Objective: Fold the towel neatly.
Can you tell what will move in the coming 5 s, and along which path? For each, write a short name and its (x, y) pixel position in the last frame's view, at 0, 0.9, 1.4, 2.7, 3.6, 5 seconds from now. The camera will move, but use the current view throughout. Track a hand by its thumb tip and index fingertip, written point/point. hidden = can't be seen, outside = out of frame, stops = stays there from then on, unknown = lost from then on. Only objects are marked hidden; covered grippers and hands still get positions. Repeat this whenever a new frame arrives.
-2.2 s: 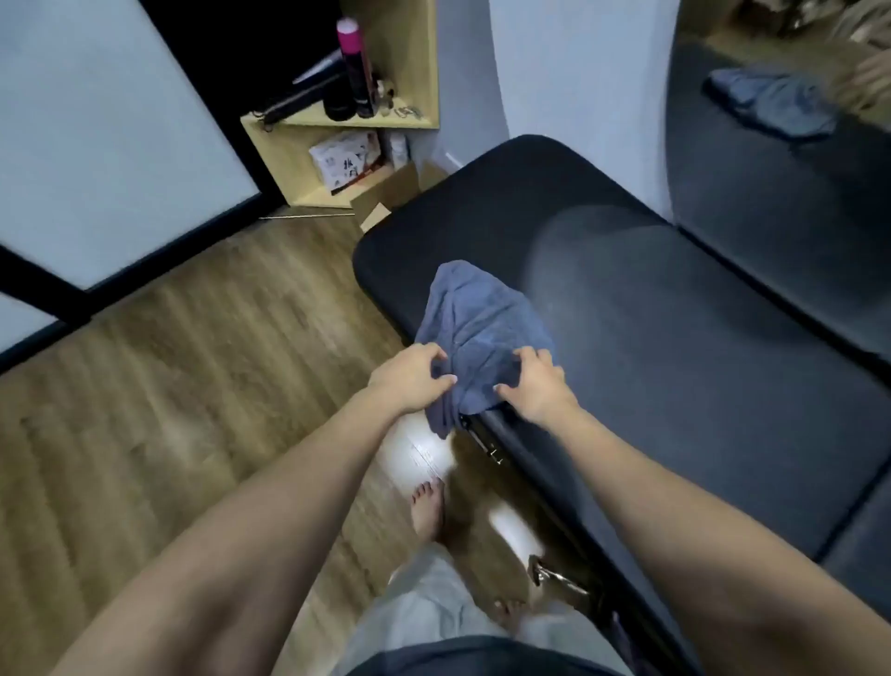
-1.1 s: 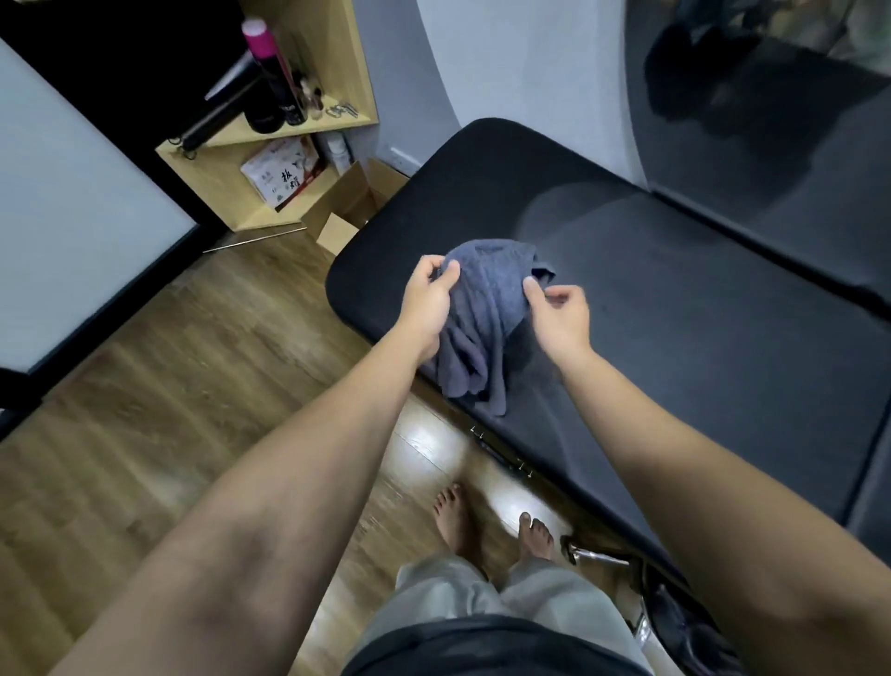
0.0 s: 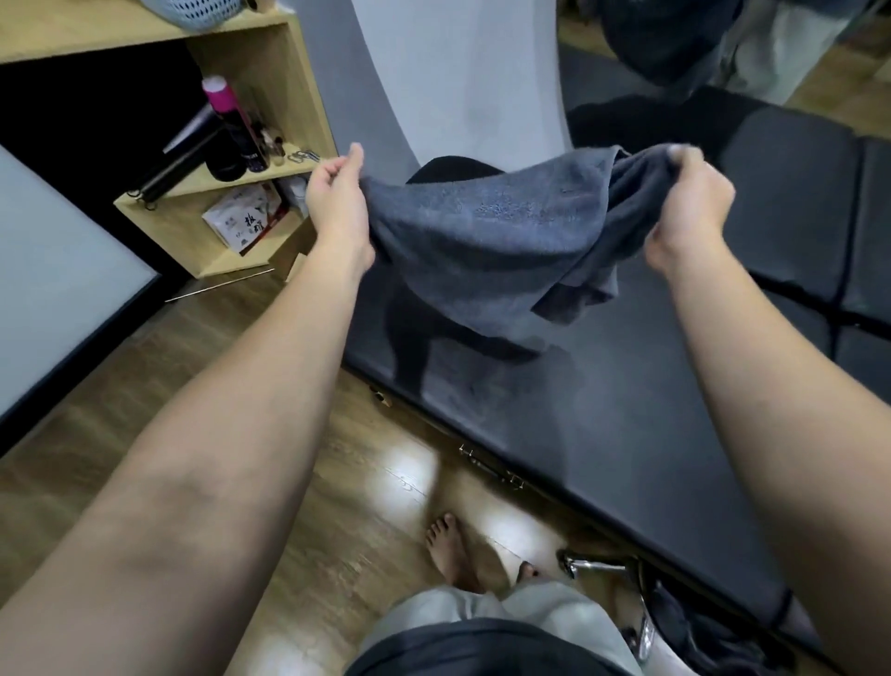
blue-gray towel: (501, 244) (535, 363) (562, 312) (546, 49) (538, 259) (527, 404)
left hand: (361, 151)/(358, 167) (474, 369)/(489, 361) (443, 336)/(447, 343) outside (318, 172)/(330, 167) (400, 481)/(412, 492)
right hand: (663, 160)/(657, 169) (539, 383)/(545, 398) (636, 190)/(647, 194) outside (739, 119)/(748, 133) (692, 419)/(687, 423)

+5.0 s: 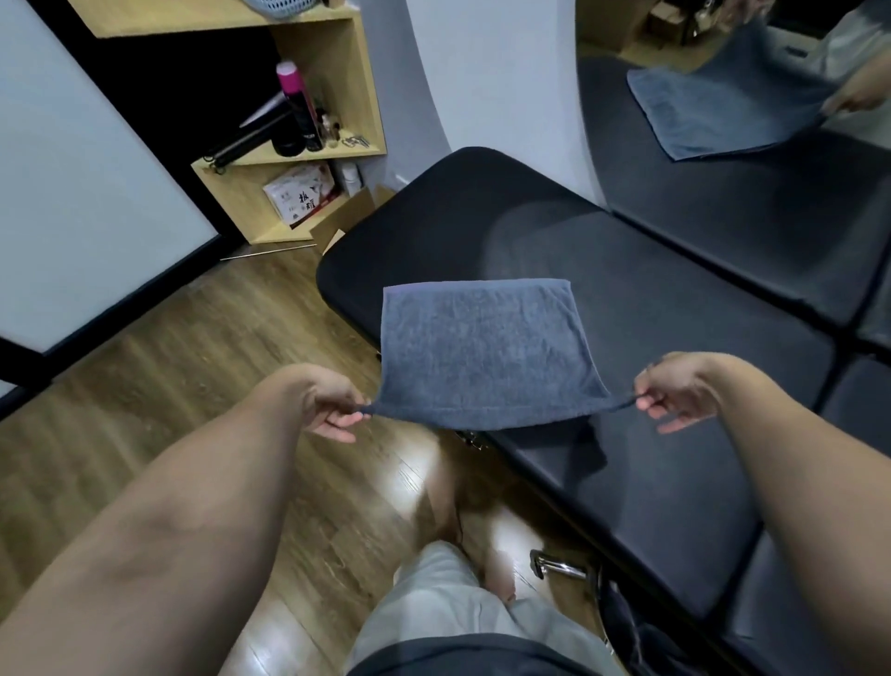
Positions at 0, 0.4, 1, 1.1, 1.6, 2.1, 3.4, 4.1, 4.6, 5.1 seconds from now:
blue-gray towel: (483, 357) (481, 312) (481, 317) (481, 315) (465, 256) (468, 270) (520, 185) (558, 52) (673, 163) outside
left hand: (358, 407)/(366, 417) (371, 282)/(374, 281) (407, 346)/(396, 362) (406, 340)/(396, 355) (451, 252)/(465, 258) (445, 239)/(453, 246) (458, 111)/(449, 148) outside (676, 79)/outside outside
right hand: (642, 397)/(635, 399) (600, 265)/(595, 267) (568, 349)/(584, 354) (572, 345)/(583, 347) (459, 266)/(458, 260) (461, 324)/(490, 270) (586, 143)/(588, 143) (647, 70)/(642, 69) (751, 127)/(764, 136) outside

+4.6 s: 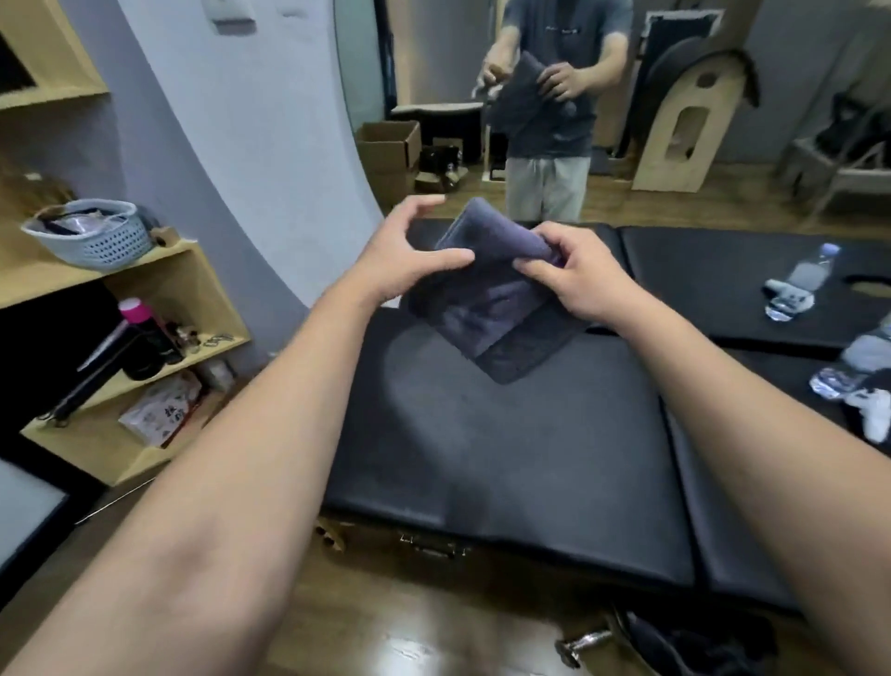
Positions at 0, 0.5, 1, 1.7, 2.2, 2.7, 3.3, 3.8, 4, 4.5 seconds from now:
blue-gray towel: (490, 290) (885, 489) outside outside hidden hidden hidden hidden hidden hidden
left hand: (470, 254)/(447, 210) outside outside outside unknown
right hand: (516, 264)/(524, 265) outside outside unknown

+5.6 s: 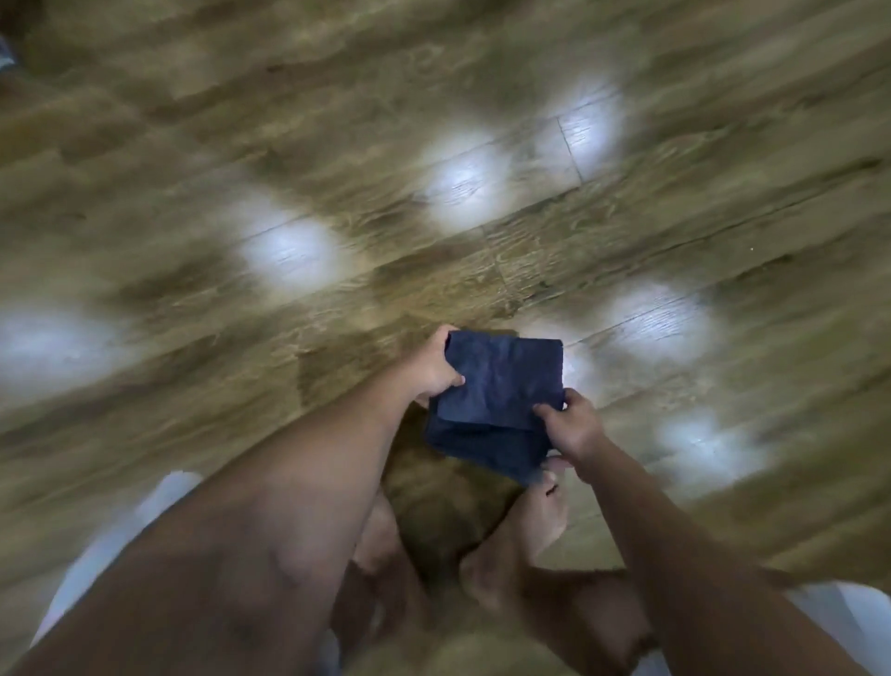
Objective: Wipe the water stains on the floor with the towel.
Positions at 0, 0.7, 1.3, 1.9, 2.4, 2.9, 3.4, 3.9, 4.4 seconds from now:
blue-gray towel: (498, 397) (501, 397) (549, 326) (487, 340) (567, 325) (487, 268) (557, 311) (509, 303) (551, 265)
left hand: (464, 376)/(463, 336) (457, 283)/(425, 228) (449, 287)/(427, 229) (449, 252)/(430, 231) (418, 280)/(393, 241) (410, 266)/(396, 242) (412, 278)/(391, 242) (412, 263)/(394, 238) (415, 257)/(395, 238)
right hand: (536, 407)/(541, 406) (455, 387)/(506, 349) (542, 298)/(562, 277) (437, 342)/(466, 294) (534, 314)/(556, 279) (448, 260)/(466, 223) (527, 308)/(543, 273) (473, 295)/(494, 264) (524, 262)/(539, 225)

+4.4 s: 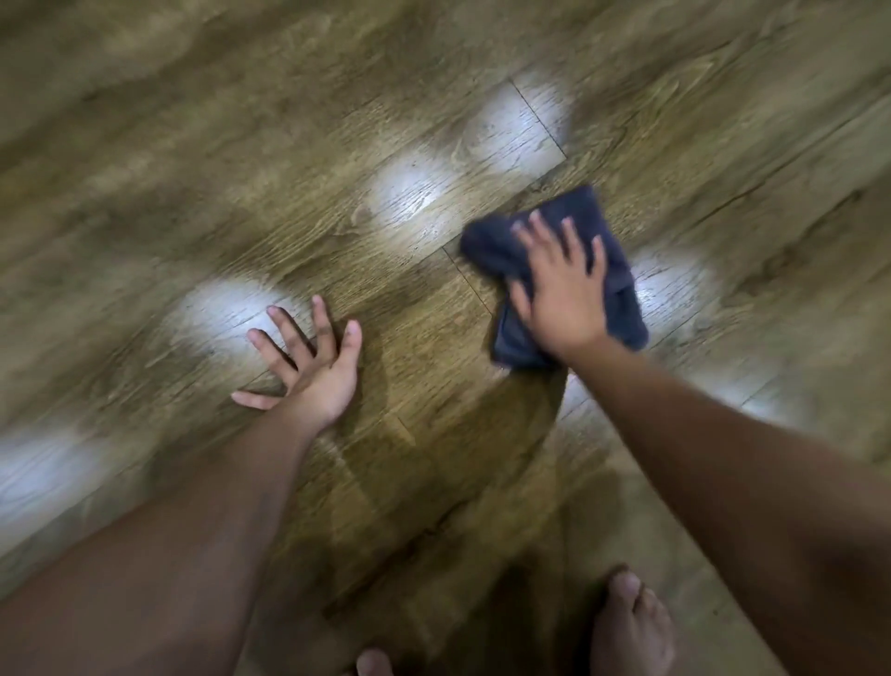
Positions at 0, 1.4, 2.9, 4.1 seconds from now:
blue-gray towel: (554, 279) (466, 326) (534, 211) (440, 408)
left hand: (356, 318)/(323, 294) (351, 315)/(318, 291) (384, 350)/(320, 297) (308, 357)/(270, 310)
right hand: (515, 284)/(524, 228) (413, 370)/(405, 306) (484, 200)/(517, 154) (394, 444)/(383, 389)

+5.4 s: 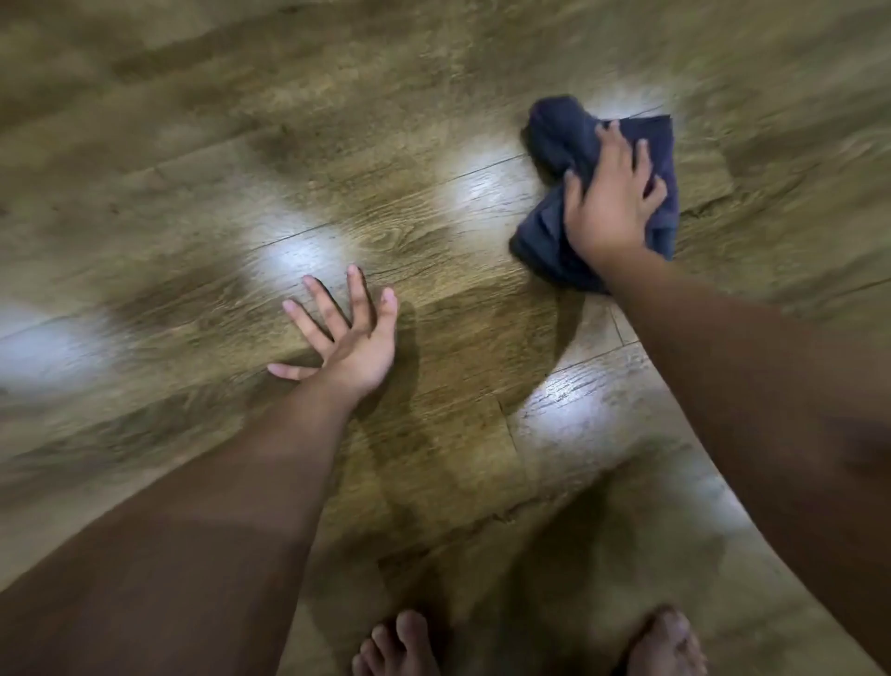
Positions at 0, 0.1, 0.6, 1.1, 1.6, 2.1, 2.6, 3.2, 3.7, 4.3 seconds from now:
blue-gray towel: (600, 195) (597, 186) (489, 375) (531, 251) (598, 288) (583, 434) (815, 367) (628, 435) (724, 284) (633, 359)
left hand: (392, 286)/(358, 262) (393, 285)/(356, 261) (388, 283)/(355, 261) (395, 283)/(356, 261) (402, 290)/(369, 273) (546, 313)/(514, 262) (558, 358)/(531, 287) (558, 333)/(536, 288) (571, 367)/(531, 288) (519, 343)/(466, 242)
right hand: (573, 175)/(598, 136) (568, 166)/(598, 126) (448, 383)/(446, 335) (488, 258)/(493, 209) (570, 285)/(580, 238) (532, 454)/(542, 404) (800, 346)/(842, 323) (581, 440)/(596, 390) (684, 271)/(708, 233) (592, 368)/(597, 317)

